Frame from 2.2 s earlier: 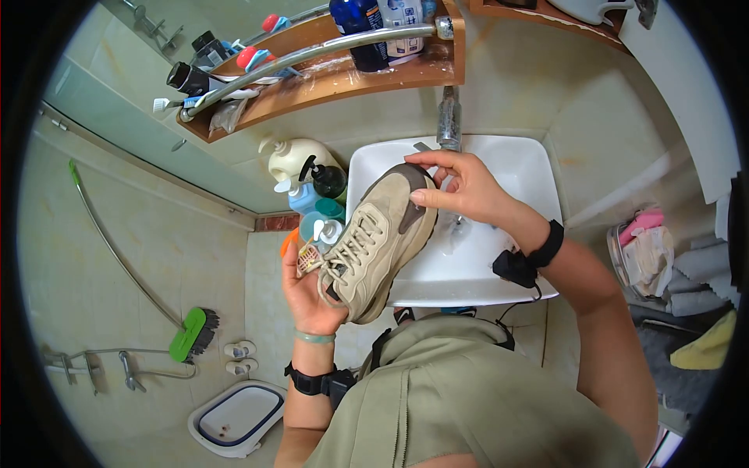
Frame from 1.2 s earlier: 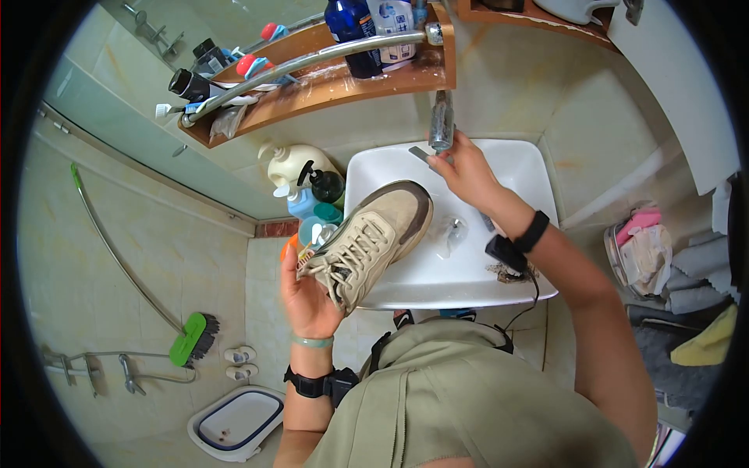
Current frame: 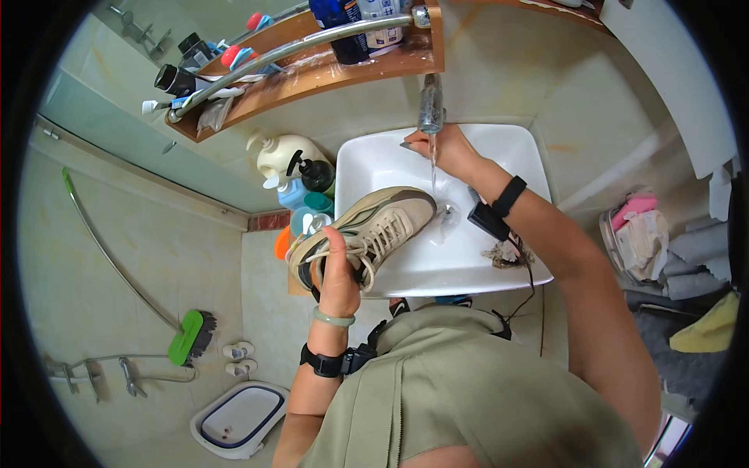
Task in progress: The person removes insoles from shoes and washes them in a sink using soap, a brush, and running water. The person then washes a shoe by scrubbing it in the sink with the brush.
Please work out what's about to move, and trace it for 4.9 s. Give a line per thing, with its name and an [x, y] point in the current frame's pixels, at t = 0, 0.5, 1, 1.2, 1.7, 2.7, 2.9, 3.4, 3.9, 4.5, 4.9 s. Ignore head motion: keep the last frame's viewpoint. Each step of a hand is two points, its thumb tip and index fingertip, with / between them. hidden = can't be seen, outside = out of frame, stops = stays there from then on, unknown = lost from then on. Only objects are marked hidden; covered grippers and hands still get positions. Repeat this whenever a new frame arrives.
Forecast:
beige sneaker: [365, 234] [384, 230] [384, 233] [382, 234] [388, 234] [397, 227] [394, 228] [392, 230] [428, 230] stops
pink scrub brush: hidden [475, 196] [430, 206] [428, 209] [445, 204] [453, 197] [408, 208] [414, 208] [448, 209] [401, 192] [410, 198]
left hand: [325, 225]/[361, 212] [381, 193]/[401, 205] [403, 224]/[398, 222] [401, 227]/[394, 226] [401, 227]/[392, 226] [413, 237]/[408, 228] [415, 238]/[410, 228] [413, 252]/[409, 242] [411, 239]/[411, 226] stops
right hand: [414, 140]/[414, 141] [484, 214]/[480, 182] [437, 225]/[429, 194] [428, 223]/[426, 201] [446, 218]/[444, 193] [459, 214]/[448, 186] [419, 227]/[407, 199] [419, 222]/[406, 196] [467, 218]/[450, 206] [418, 197]/[402, 186] [430, 206]/[411, 195]

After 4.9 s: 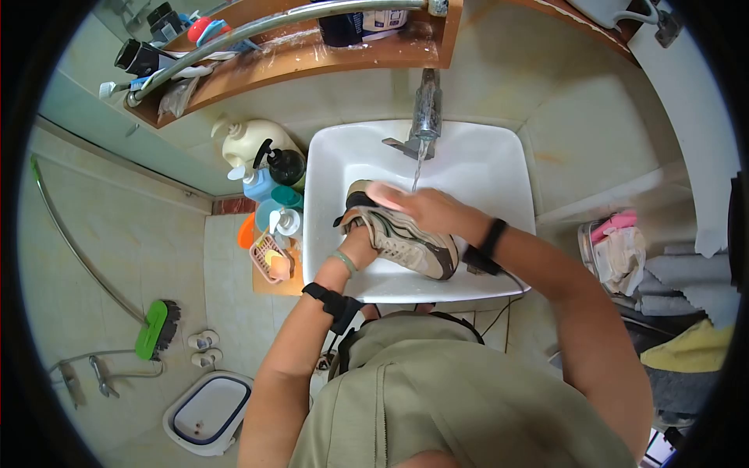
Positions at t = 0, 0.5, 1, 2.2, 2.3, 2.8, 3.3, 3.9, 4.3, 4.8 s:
beige sneaker: [401, 234] [402, 231] [401, 229] [401, 230] [400, 231] [400, 229] [402, 228] [369, 246] [364, 247] [374, 244]
pink scrub brush: [387, 198] [417, 211] [443, 224] [461, 240] [442, 222] [440, 233] [462, 227] [420, 209] [418, 209] [424, 207]
left hand: [382, 243]/[387, 228] [382, 242]/[389, 225] [382, 240]/[387, 223] [378, 238]/[385, 223] [380, 240]/[388, 223] [381, 236]/[387, 220] [398, 209]/[388, 204] [403, 278]/[383, 231] [392, 272]/[393, 242] [346, 226]/[348, 228]
right hand: [410, 209]/[389, 196] [440, 224]/[417, 206] [461, 240]/[438, 216] [480, 249]/[464, 227] [458, 232]/[443, 211] [459, 250]/[438, 223] [473, 238]/[461, 218] [427, 222]/[420, 199] stops

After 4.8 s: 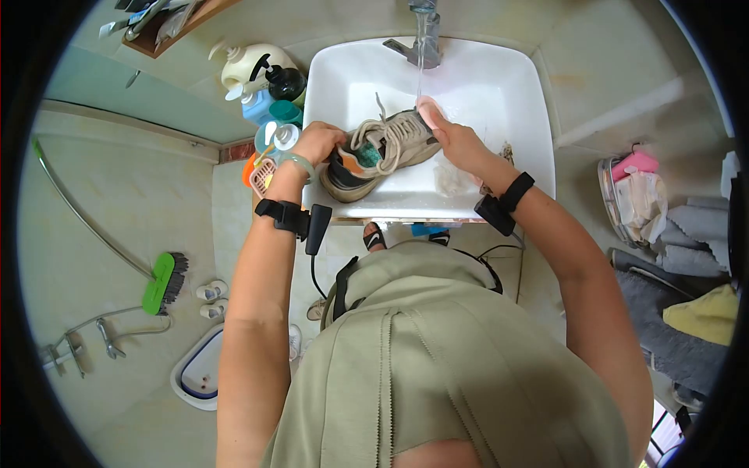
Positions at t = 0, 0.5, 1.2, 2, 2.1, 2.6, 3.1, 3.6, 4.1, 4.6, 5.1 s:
beige sneaker: [377, 154] [397, 141] [385, 155] [395, 157] [392, 160] [387, 156] [385, 147] [408, 136] [383, 125] [379, 121] [362, 82]
pink scrub brush: [432, 118] [431, 117] [434, 90] [430, 108] [409, 132] [411, 135] [416, 103] [430, 121] [408, 113] [402, 108] [413, 91]
left hand: [346, 134]/[349, 138] [388, 146]/[368, 154] [380, 130]/[366, 123] [396, 159]/[375, 132] [388, 156]/[376, 139] [385, 154]/[369, 127] [390, 134]/[383, 117] [408, 131]/[384, 114] [391, 131]/[364, 117] [381, 114]/[361, 107] [384, 97]/[352, 91]
right hand: [435, 128]/[429, 106] [434, 129]/[430, 106] [446, 110]/[439, 80] [432, 123]/[426, 93] [425, 158]/[408, 125] [435, 167]/[418, 139] [429, 122]/[420, 96] [444, 141]/[433, 111] [418, 131]/[408, 98] [416, 124]/[404, 100] [435, 119]/[419, 81]

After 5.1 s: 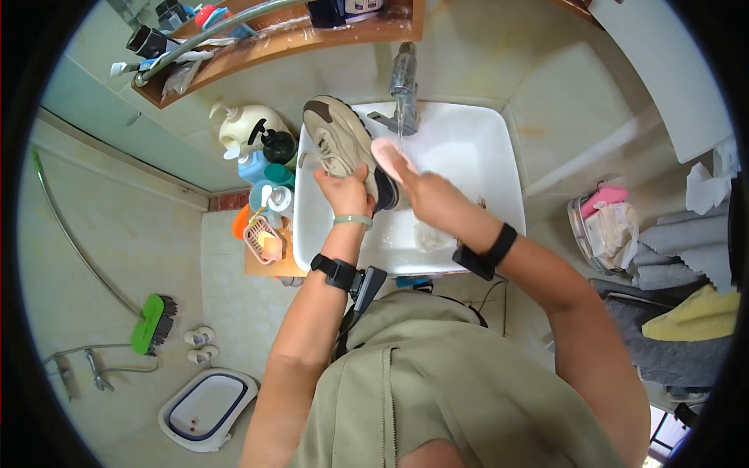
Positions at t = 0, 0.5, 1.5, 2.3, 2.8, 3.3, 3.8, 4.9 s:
beige sneaker: [349, 152] [357, 156] [351, 153] [334, 153] [341, 154] [334, 163] [335, 154] [340, 154]
pink scrub brush: [393, 161] [411, 162] [383, 139] [380, 130] [414, 159] [412, 143] [420, 152] [431, 148]
left hand: [368, 167]/[340, 160] [361, 149]/[331, 152] [365, 143]/[356, 152] [382, 139]/[379, 162] [369, 137]/[368, 157] [368, 133]/[375, 162] [379, 134]/[379, 158] [358, 113]/[368, 130]
right hand: [412, 185]/[398, 152] [426, 178]/[420, 150] [397, 163]/[389, 135] [396, 164]/[392, 125] [433, 197]/[426, 156] [426, 174]/[421, 139] [441, 183]/[434, 148] [445, 188]/[448, 143]

